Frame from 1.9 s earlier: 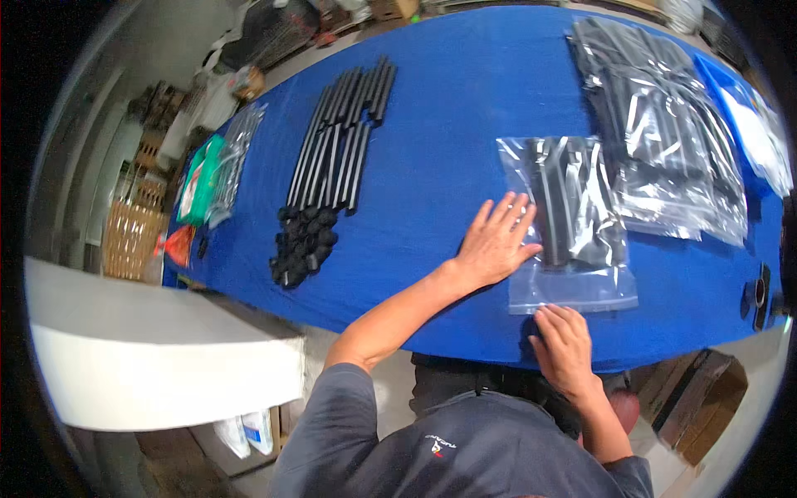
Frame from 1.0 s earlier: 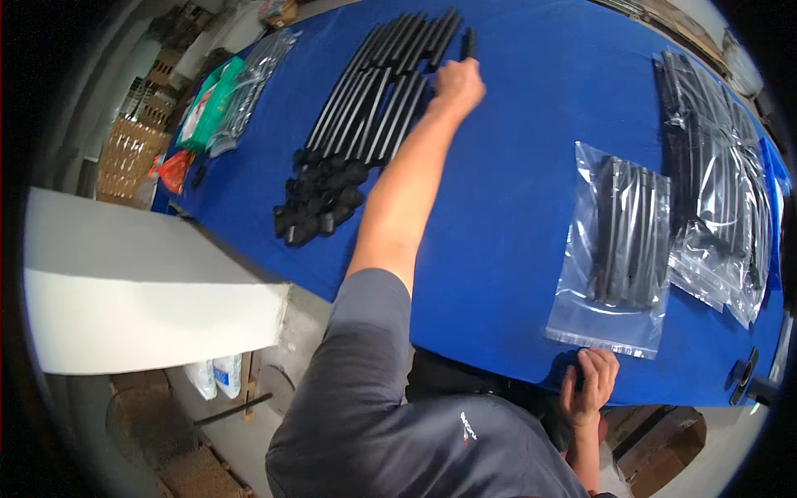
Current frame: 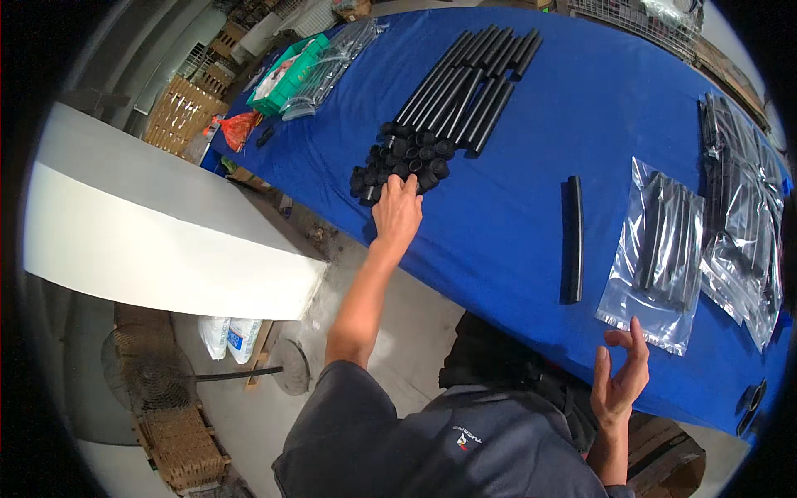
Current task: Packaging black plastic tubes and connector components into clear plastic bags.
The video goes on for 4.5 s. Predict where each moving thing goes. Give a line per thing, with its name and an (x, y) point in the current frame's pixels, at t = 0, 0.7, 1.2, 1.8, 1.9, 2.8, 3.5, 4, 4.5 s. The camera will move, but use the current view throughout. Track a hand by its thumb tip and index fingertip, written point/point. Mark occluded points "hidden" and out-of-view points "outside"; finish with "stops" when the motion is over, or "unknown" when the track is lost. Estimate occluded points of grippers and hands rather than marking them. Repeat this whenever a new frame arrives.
black plastic connector cap: (401, 182) (446, 211) (548, 268) (546, 264) (543, 266) (533, 263) (537, 263) stops
left hand: (419, 198)/(412, 177) (455, 222)/(441, 196) (542, 279)/(552, 257) (532, 262)/(530, 223) (528, 257)/(523, 221) (509, 239)/(504, 214) (516, 244)/(506, 216) (518, 231)/(519, 213) (528, 241)/(529, 216)
right hand: (603, 349)/(636, 315) (599, 353)/(621, 320) (586, 364)/(608, 336) (522, 380)/(528, 363) (513, 382)/(520, 370) (747, 397)/(749, 411) (747, 401)/(750, 412) (670, 473)/(674, 473) (555, 413)/(565, 404)

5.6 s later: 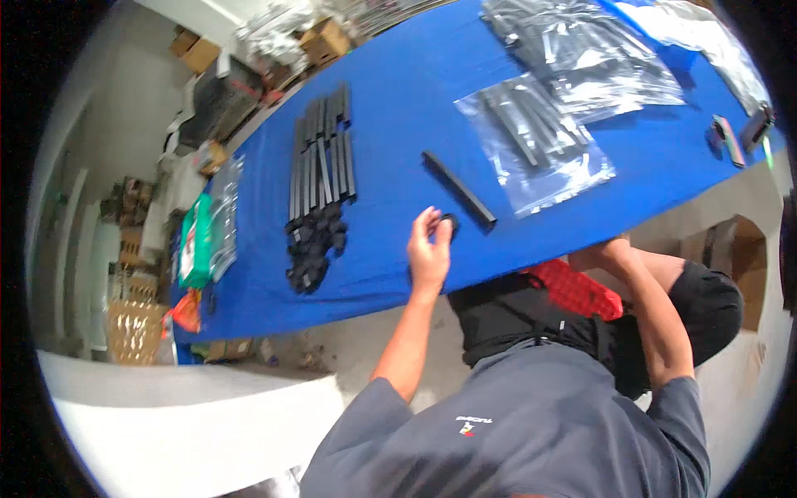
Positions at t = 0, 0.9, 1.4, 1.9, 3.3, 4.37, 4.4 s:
small steel thermos cup: (716, 134) (716, 134) (716, 134) (714, 141) (764, 193) hidden hidden
left hand: (445, 221)/(432, 208) (435, 229)/(421, 213) (413, 235)/(405, 222) (419, 236)/(407, 223) (413, 235)/(401, 222) (425, 234)/(413, 222) (424, 234)/(413, 223)
right hand: (576, 259)/(574, 246) (563, 325)/(564, 288) (717, 161)/(735, 158) (700, 144)/(720, 146) (736, 235)/(746, 155) unknown

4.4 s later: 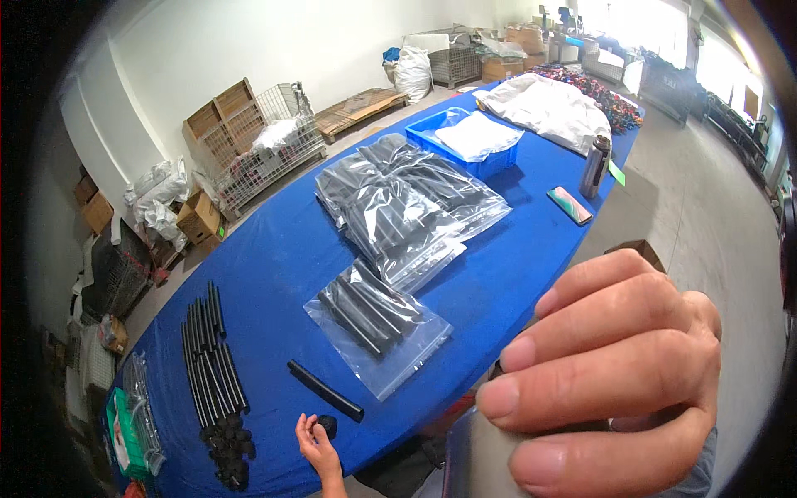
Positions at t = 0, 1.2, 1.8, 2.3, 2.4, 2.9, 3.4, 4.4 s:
small steel thermos cup: (492, 458) hidden outside (628, 321) (621, 334) (632, 246) (624, 210) (598, 139)
left hand: (316, 424)/(305, 416) (318, 412)/(308, 404) (293, 425)/(290, 417) (363, 408)/(358, 382) (452, 357)/(445, 338) (528, 282)/(518, 268) (534, 287)/(525, 274) (539, 287)/(531, 276)

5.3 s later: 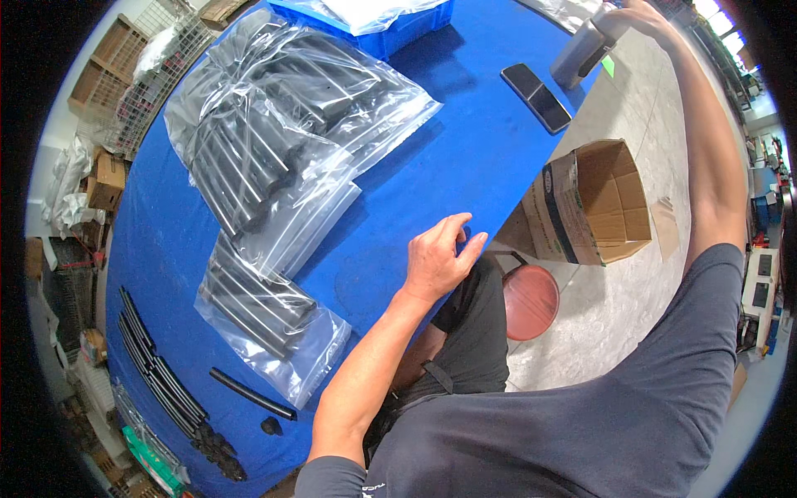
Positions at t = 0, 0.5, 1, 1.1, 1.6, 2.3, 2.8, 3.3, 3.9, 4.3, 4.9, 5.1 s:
black plastic tube: (252, 395) (252, 395) (252, 395) (252, 395) (252, 395) (280, 409) (360, 450) (360, 444) (335, 447) (332, 453) (374, 400) (386, 375)
left hand: (481, 235)/(469, 217) (489, 231)/(476, 212) (506, 229)/(494, 205) (517, 289)/(513, 262) (263, 419)/(255, 414) (261, 420)/(255, 406) (373, 463)/(357, 440) (354, 474)/(356, 442) (354, 441)/(336, 428) (305, 472)/(300, 451) (299, 438)/(290, 440) (283, 422)/(253, 418)
right hand: (606, 6)/outside (609, 9)/outside (608, 48)/(591, 33) (572, 116)/(563, 109) (383, 439)/(352, 412) (380, 431)/(355, 393) (364, 468)/(336, 451) (365, 438)/(355, 417) (386, 449)/(365, 423) (382, 457)/(353, 433) (400, 400)/(400, 374) (414, 376)/(413, 351)

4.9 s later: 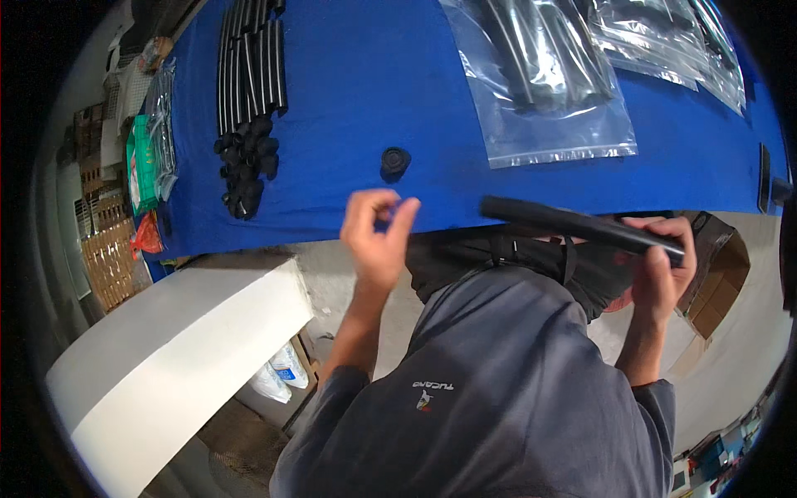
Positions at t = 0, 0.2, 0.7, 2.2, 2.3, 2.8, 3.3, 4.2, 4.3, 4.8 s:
black plastic tube: (585, 228) (609, 215) (626, 225) (614, 233) (603, 233) (601, 229) (592, 226) (608, 245) (613, 254) (502, 198)
black plastic connector cap: (395, 162) (395, 162) (464, 194) (552, 200) hidden hidden hidden hidden (542, 245) (578, 254)
left hand: (408, 204)/(395, 200) (400, 174)/(372, 139) (466, 208)/(449, 195) (556, 217)/(561, 186) (558, 215)/(560, 184) (570, 218)/(566, 183) (574, 222)/(567, 190) (536, 238)/(548, 212) (546, 259)/(558, 230) (568, 257)/(561, 236)
right hand: (654, 248)/(652, 226) (675, 238)/(673, 219) (680, 247)/(680, 231) (633, 251)/(660, 237) (597, 265)/(627, 232) (573, 335)/(592, 299) (600, 294)/(612, 275) (660, 256)/(671, 225) (668, 249)/(679, 214) (561, 270)/(582, 233)

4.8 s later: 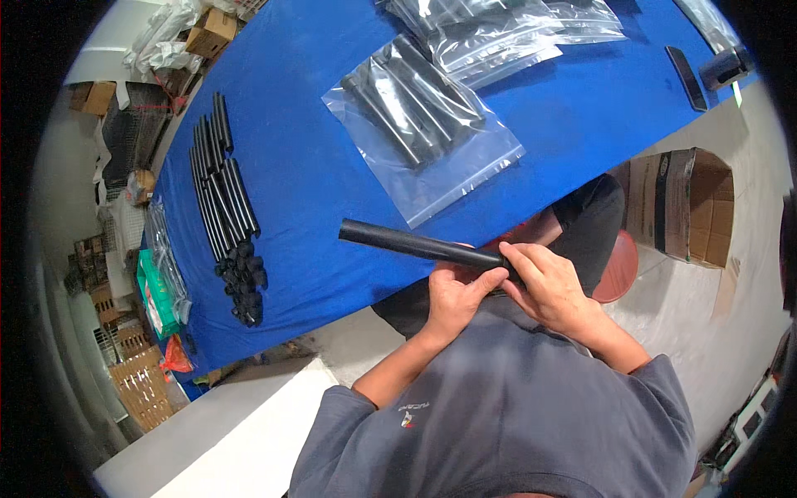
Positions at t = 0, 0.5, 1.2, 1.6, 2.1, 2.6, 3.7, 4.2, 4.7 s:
black plastic tube: (430, 248) (542, 206) (487, 232) (405, 162) (379, 129) (382, 121) hidden hidden hidden
black plastic connector cap: (512, 265) (553, 303) (534, 291) hidden hidden hidden hidden hidden hidden
clear zip bag of black tubes: (422, 128) (422, 128) (420, 121) (415, 119) (413, 115) (418, 115) (416, 126) (416, 126) (434, 155)
left hand: (503, 271)/(491, 257) (452, 238)/(458, 218) (423, 220)/(431, 192) (439, 217)/(439, 186) (437, 212)/(434, 187) (435, 214)/(435, 190) (419, 234)/(430, 219) (408, 212)/(381, 192) (415, 251)/(403, 224)
right hand: (506, 285)/(505, 246) (551, 288)/(543, 260) (535, 290)/(530, 271) (454, 210)/(462, 199) (424, 185)/(413, 156) (424, 177)/(411, 143) (472, 200)/(454, 183) (494, 164)/(499, 118) (530, 200)/(524, 170)

